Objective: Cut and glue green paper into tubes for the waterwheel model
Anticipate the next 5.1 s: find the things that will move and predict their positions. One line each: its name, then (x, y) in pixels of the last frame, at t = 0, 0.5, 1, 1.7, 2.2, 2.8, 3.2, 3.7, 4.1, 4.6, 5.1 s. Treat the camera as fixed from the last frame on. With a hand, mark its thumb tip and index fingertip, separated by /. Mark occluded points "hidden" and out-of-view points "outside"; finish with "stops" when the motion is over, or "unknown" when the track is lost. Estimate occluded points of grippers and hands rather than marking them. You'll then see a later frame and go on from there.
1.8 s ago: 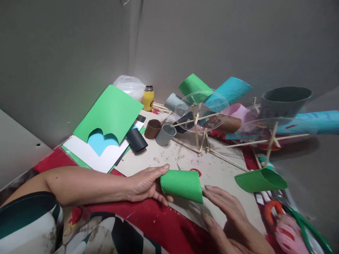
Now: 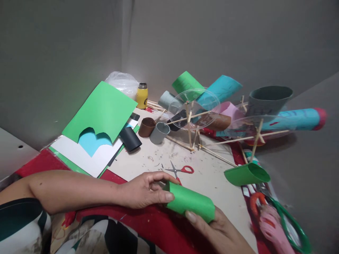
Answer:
left hand: (175, 198)/(178, 188) (175, 193)/(176, 184) (177, 205)/(176, 185) (176, 199)/(176, 186) (175, 211)/(177, 180) (176, 202)/(176, 180) (175, 199)/(177, 180) (176, 207)/(180, 182) (176, 206)/(180, 183) (174, 196)/(180, 185) (175, 193)/(182, 188)
right hand: (183, 210)/(170, 198) (184, 214)/(172, 202) (184, 216)/(171, 200) (191, 219)/(178, 209) (193, 207)/(184, 219) (191, 205)/(187, 223) (188, 208)/(184, 222) (192, 203)/(193, 222) (190, 206)/(189, 221) (188, 209)/(192, 227) (186, 211)/(180, 219)

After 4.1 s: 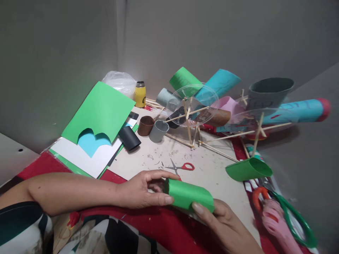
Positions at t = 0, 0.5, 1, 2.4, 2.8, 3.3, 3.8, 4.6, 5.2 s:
green paper cup with closed base: (190, 195) (190, 197) (189, 199) (188, 195) (189, 199) (189, 199) (188, 200) (177, 187) (169, 184)
left hand: (176, 204)/(180, 181) (173, 194)/(179, 183) (174, 191)/(181, 186) (174, 194)/(178, 179) (175, 200)/(179, 184) (174, 188)/(180, 183) (173, 180)/(178, 182) (162, 167)/(173, 174) (158, 168)/(170, 192)
right hand: (190, 204)/(189, 219) (188, 206)/(193, 224) (186, 208)/(181, 216) (190, 203)/(181, 210) (187, 203)/(183, 216) (187, 206)/(185, 222) (185, 209)/(185, 223) (199, 213)/(196, 195) (198, 212)/(198, 195)

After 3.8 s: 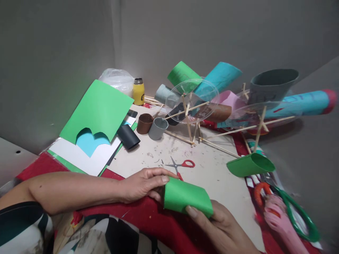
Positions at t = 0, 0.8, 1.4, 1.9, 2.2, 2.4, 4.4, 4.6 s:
green paper cup with closed base: (188, 198) (177, 185) (168, 182) (173, 188) (173, 190) (172, 192) (150, 136) (150, 136)
left hand: (172, 178)/(178, 180) (162, 166)/(173, 172) (158, 167)/(170, 190) (164, 175)/(173, 155) (175, 236)/(181, 214) (169, 218)/(166, 209) (161, 185)/(165, 185) (162, 182)/(163, 183)
right hand: (185, 207)/(185, 221) (200, 211)/(196, 193) (199, 210)/(197, 194) (194, 207)/(185, 208) (186, 209)/(180, 217) (184, 210)/(178, 217) unknown

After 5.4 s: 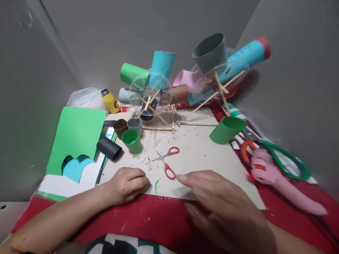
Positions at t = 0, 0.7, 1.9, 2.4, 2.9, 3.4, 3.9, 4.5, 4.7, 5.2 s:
green paper tube: (228, 131) (228, 131) (228, 131) (228, 131) (228, 131) (228, 131) (228, 131) (184, 139) (156, 161) (143, 172)
small red-handled scissors: (166, 159) (166, 159) (159, 164) (160, 170) (164, 172) (162, 172) (163, 175) stops
left hand: (144, 184)/(150, 185) (148, 189)/(146, 192) (144, 184)/(140, 189) (146, 183)/(143, 176) (143, 182)/(140, 183) (145, 184)/(144, 184) (143, 185)/(140, 189) (134, 186)/(130, 191) (128, 181)/(132, 170) (134, 187)/(141, 182)

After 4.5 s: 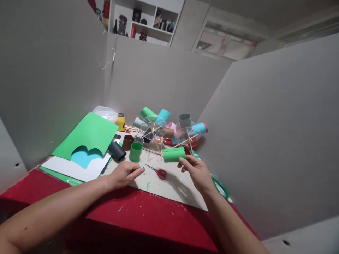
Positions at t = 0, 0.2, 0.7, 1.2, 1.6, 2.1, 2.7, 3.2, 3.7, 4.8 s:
green paper tube: (174, 155) (161, 157) (150, 164) (152, 165) (146, 164) (152, 171) (161, 162) (145, 163) (141, 160) (145, 164)
left hand: (143, 170)/(136, 177) (143, 163)/(142, 161) (146, 167)/(147, 170) (145, 164)/(143, 174) (138, 157)/(139, 162) (140, 159)/(140, 166) (141, 159)/(139, 162) (142, 173)/(141, 172) (141, 165)/(141, 167) (140, 173)/(141, 172)
right hand: (177, 158)/(176, 158) (166, 161)/(164, 168) (155, 169)/(151, 173) (155, 169)/(158, 185) (164, 164)/(163, 158) (161, 168)/(158, 170) (160, 162)/(157, 162) (160, 164)/(156, 165) (161, 166)/(157, 155) (154, 170)/(154, 156)

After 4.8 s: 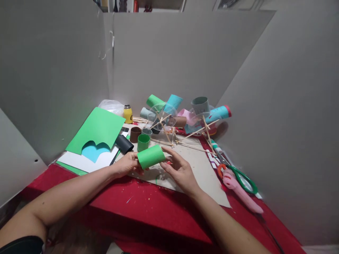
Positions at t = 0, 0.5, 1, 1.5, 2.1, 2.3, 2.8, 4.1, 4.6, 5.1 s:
green paper cup with closed base: (144, 143) (144, 143) (144, 143) (144, 143) (144, 143) (144, 143) (144, 143) (139, 134) (104, 119) (123, 114)
green paper tube: (151, 157) (149, 159) (149, 165) (155, 167) (160, 163) (156, 161) (157, 168) stops
brown and gray paper cups: (141, 133) (141, 133) (141, 133) (141, 133) (141, 133) (141, 133) (141, 133) (146, 128) (122, 128) (132, 121)
stack of colored paper sheets: (95, 141) (95, 141) (95, 141) (95, 141) (99, 142) (95, 141) (109, 136) stops
left hand: (146, 166)/(148, 165) (150, 166)/(149, 165) (149, 166)/(153, 162) (150, 169)/(154, 162) (94, 149)/(99, 130) (92, 145)/(98, 131) (125, 139)/(132, 129) (137, 126)/(135, 128) (114, 113)/(119, 121) (127, 115)/(128, 119)
right hand: (160, 163)/(160, 148) (158, 161)/(156, 164) (155, 165)/(149, 170) (160, 165)/(157, 173) (166, 158)/(162, 165) (166, 158)/(162, 165) (162, 163)/(160, 174) (164, 167)/(160, 178) stops

